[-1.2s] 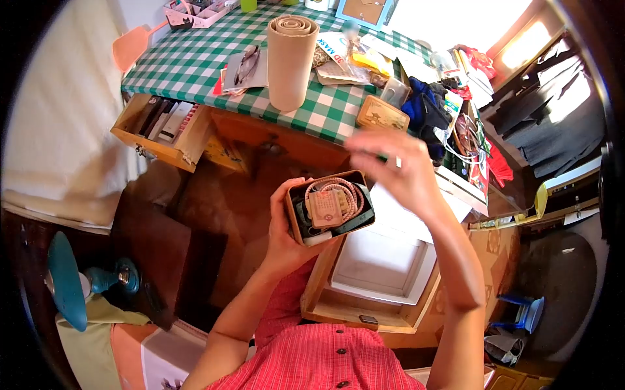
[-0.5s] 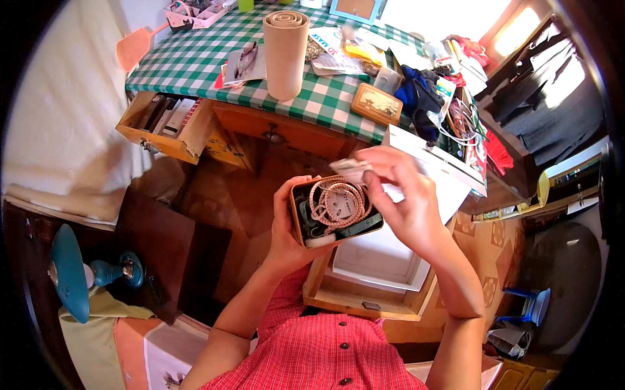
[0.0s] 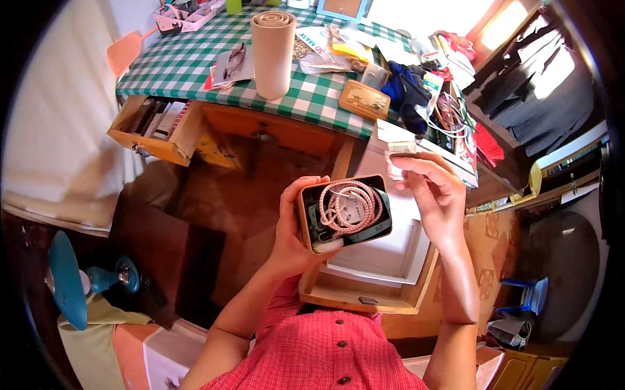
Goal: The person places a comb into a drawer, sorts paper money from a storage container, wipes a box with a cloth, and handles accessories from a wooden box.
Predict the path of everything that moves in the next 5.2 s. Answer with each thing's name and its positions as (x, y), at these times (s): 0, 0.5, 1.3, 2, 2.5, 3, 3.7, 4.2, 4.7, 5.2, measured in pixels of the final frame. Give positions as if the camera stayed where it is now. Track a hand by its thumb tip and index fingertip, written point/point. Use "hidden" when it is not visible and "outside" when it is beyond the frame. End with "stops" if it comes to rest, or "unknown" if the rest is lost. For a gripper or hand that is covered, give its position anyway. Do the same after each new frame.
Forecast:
open rectangular tin box: (344, 213) (390, 221) (408, 233) (416, 235) (414, 237) (415, 241) (411, 236) (394, 213) (345, 157) (315, 112)
folded paper money: (400, 156) (422, 174) (447, 189) (471, 206) (471, 249) (456, 253) (457, 253) (415, 208) (372, 167) (356, 110)
coiled pink braided cable: (350, 206) (350, 206) (350, 206) (350, 206) (350, 206) (438, 238) (434, 230) (418, 201) (367, 135) (367, 135)
small clear plastic case with label: (350, 210) (350, 210) (350, 210) (350, 210) (350, 210) (423, 237) (419, 229) (396, 203) (347, 144) (314, 101)
left hand: (346, 246)/(313, 180) (389, 248)/(370, 187) (404, 256)/(393, 196) (411, 257)/(401, 196) (406, 261)/(403, 202) (406, 260)/(404, 207) (411, 259)/(393, 200) (397, 236)/(368, 190) (358, 181)/(319, 144) (333, 130)/(287, 109)
right hand: (407, 175)/(396, 161) (402, 238)/(422, 180) (427, 248)/(449, 196) (464, 229)/(471, 210) (477, 248)/(473, 245) (429, 254)/(445, 224) (430, 254)/(447, 229) (418, 241)/(419, 224) (358, 168)/(371, 153) (329, 102)/(334, 96)

